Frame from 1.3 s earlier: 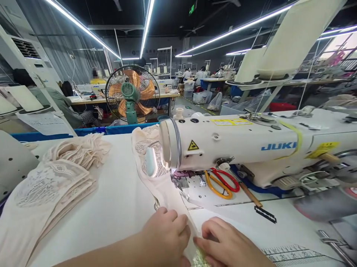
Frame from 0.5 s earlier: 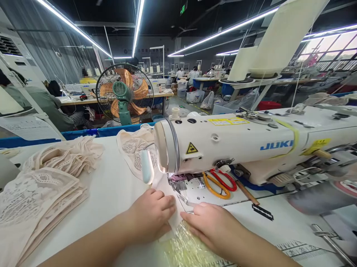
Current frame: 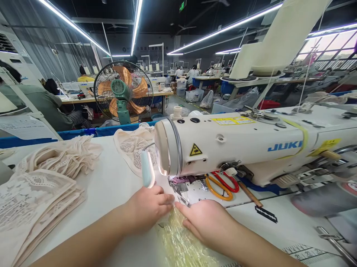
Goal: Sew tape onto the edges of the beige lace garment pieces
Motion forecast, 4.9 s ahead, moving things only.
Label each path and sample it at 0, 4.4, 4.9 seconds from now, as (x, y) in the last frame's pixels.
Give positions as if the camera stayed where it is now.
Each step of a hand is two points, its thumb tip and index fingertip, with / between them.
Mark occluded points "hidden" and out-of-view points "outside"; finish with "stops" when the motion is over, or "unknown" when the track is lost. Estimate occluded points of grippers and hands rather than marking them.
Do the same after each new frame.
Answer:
beige lace bra piece: (137, 151) (134, 142) (134, 142)

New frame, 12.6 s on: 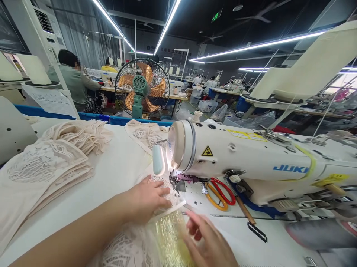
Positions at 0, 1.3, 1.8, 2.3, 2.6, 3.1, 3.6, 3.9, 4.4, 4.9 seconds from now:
beige lace bra piece: (144, 222) (145, 215) (145, 205) (143, 198) (141, 207) (143, 200) (151, 208) (153, 207) (155, 205) (157, 203)
left hand: (151, 211)/(171, 208) (167, 204)/(171, 205) (165, 190)/(168, 192) (163, 178)/(168, 181) (156, 201)/(157, 203) (161, 175)/(159, 180) (148, 196)/(158, 193) (150, 203)/(163, 190) (152, 196)/(167, 183) (153, 190)/(167, 180)
right hand: (191, 230)/(187, 205) (179, 205)/(178, 212) (182, 203)/(172, 195) (182, 203)/(171, 199) (186, 205)/(177, 205) (147, 263)/(148, 220) (178, 219)/(170, 217) (179, 218)/(169, 207) (181, 212)/(172, 204) (180, 210)/(172, 208)

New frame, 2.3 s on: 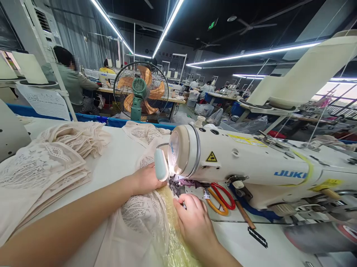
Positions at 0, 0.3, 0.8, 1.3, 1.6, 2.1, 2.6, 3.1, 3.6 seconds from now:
beige lace bra piece: (143, 203) (142, 214) (144, 206) (152, 214) (154, 213) (155, 211) (158, 209) (159, 205) (157, 199)
left hand: (164, 183)/(168, 185) (157, 206)/(159, 209) (163, 180)/(160, 185) (149, 202)/(158, 198) (150, 209)/(164, 195) (152, 202)/(167, 187) (154, 195)/(168, 185) (156, 195)/(156, 195) (152, 230)/(152, 185)
right hand: (183, 209)/(172, 204) (188, 211)/(178, 211) outside/(149, 228) (180, 226)/(171, 224) (181, 225)/(170, 213) (183, 218)/(173, 209) (182, 216)/(173, 214) (185, 218)/(177, 219) (187, 229)/(175, 216)

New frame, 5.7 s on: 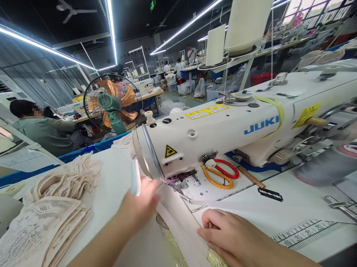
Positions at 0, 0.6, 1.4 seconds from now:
beige lace bra piece: (167, 202) (158, 189) (152, 175)
left hand: (156, 191)/(160, 184) (187, 256)/(187, 227) (169, 214)/(175, 208)
right hand: (212, 238)/(211, 247) (203, 229)/(202, 235) (189, 223)/(177, 199)

